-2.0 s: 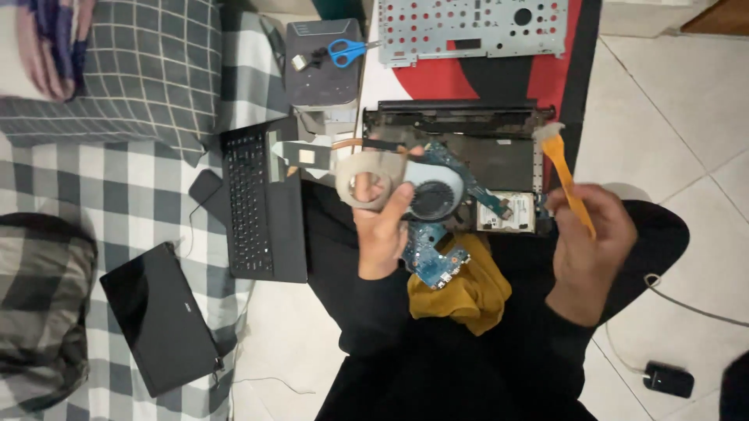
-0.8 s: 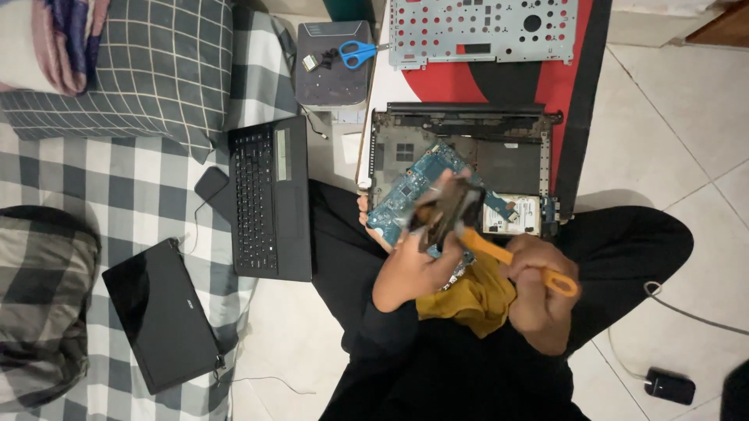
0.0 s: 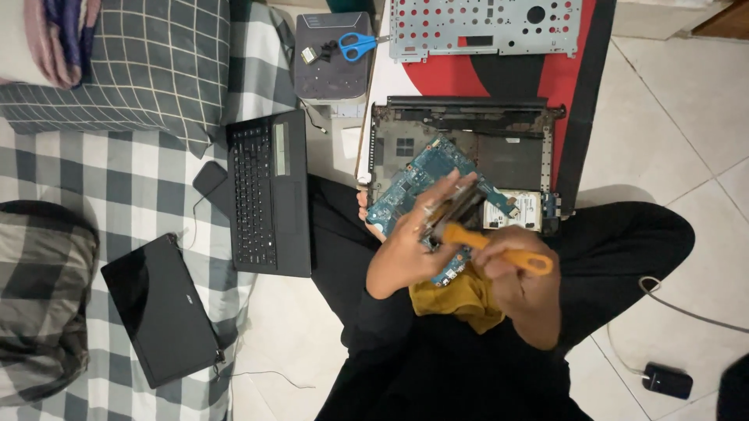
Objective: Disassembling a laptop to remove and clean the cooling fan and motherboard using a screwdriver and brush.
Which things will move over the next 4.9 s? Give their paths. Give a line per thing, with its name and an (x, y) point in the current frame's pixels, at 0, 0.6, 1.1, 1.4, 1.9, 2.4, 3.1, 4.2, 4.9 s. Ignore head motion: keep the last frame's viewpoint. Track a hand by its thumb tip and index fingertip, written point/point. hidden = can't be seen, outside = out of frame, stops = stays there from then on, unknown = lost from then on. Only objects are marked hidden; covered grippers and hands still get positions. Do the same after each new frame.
laptop cooling fan with heatsink: (454, 208) (452, 215) (451, 215) (448, 215) (443, 211) (441, 209) (443, 210) (468, 232) (447, 228)
orange-handled brush: (491, 246) (520, 236) (526, 238) (531, 232) (538, 245) (523, 241) (536, 240) (525, 237) (563, 247)
left hand: (462, 235)/(454, 173) (456, 231)/(431, 189) (445, 234)/(427, 168) (441, 227)/(423, 166) (436, 218)/(414, 164) (434, 214)/(414, 163) (431, 222)/(410, 160) (438, 214)/(455, 178) (421, 206)/(434, 174)
right hand: (490, 257)/(488, 258) (534, 258)/(519, 254) (541, 256)/(524, 242) (551, 258)/(530, 241) (564, 268)/(532, 240) (532, 259)/(507, 244) (561, 264)/(532, 239) (534, 249)/(519, 243) (577, 262)/(563, 253)

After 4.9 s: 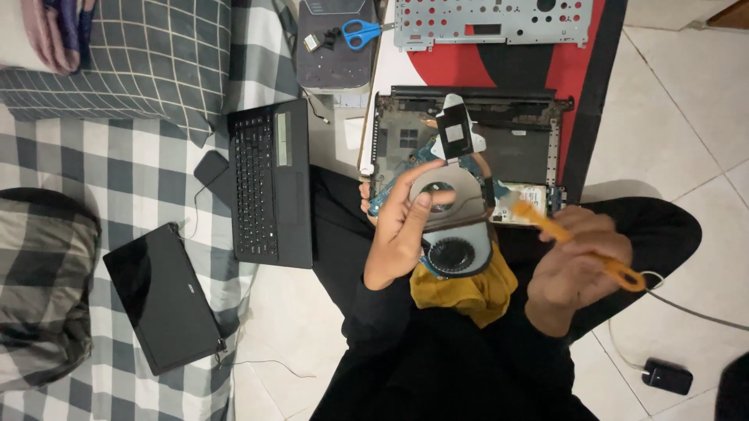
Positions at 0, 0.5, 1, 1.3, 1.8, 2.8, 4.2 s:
laptop cooling fan with heatsink: (452, 220) (452, 218) (439, 219) (437, 215) (436, 217) (439, 213) (454, 226)
orange-handled brush: (570, 241) (547, 229) (516, 223) (500, 218) (503, 225) (506, 215) (496, 218)
left hand: (425, 197)/(439, 164) (423, 195)/(438, 164) (403, 191)/(414, 164) (398, 195)/(402, 173) (398, 199)/(405, 181) (403, 190)/(410, 165) (425, 189)/(436, 149)
right hand: (584, 256)/(570, 247) (561, 244)/(548, 236) (515, 209)/(499, 216) (465, 207)/(465, 196) (468, 207)/(463, 202) (475, 196)/(469, 190) (516, 220)/(480, 216)

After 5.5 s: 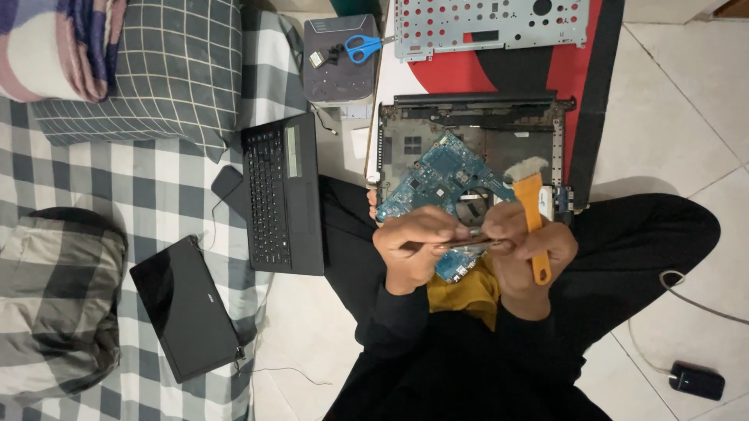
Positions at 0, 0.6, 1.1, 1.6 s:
laptop cooling fan with heatsink: (466, 237) (468, 238) (463, 236) (432, 212)
orange-handled brush: (534, 220) (534, 218) (517, 221) (489, 191)
left hand: (446, 245)/(450, 235) (451, 251)/(452, 235) (438, 241)/(445, 234) (341, 196)/(343, 194)
right hand: (496, 246)/(516, 254) (495, 246)/(514, 256) (484, 241)/(496, 253) (457, 213)/(476, 202)

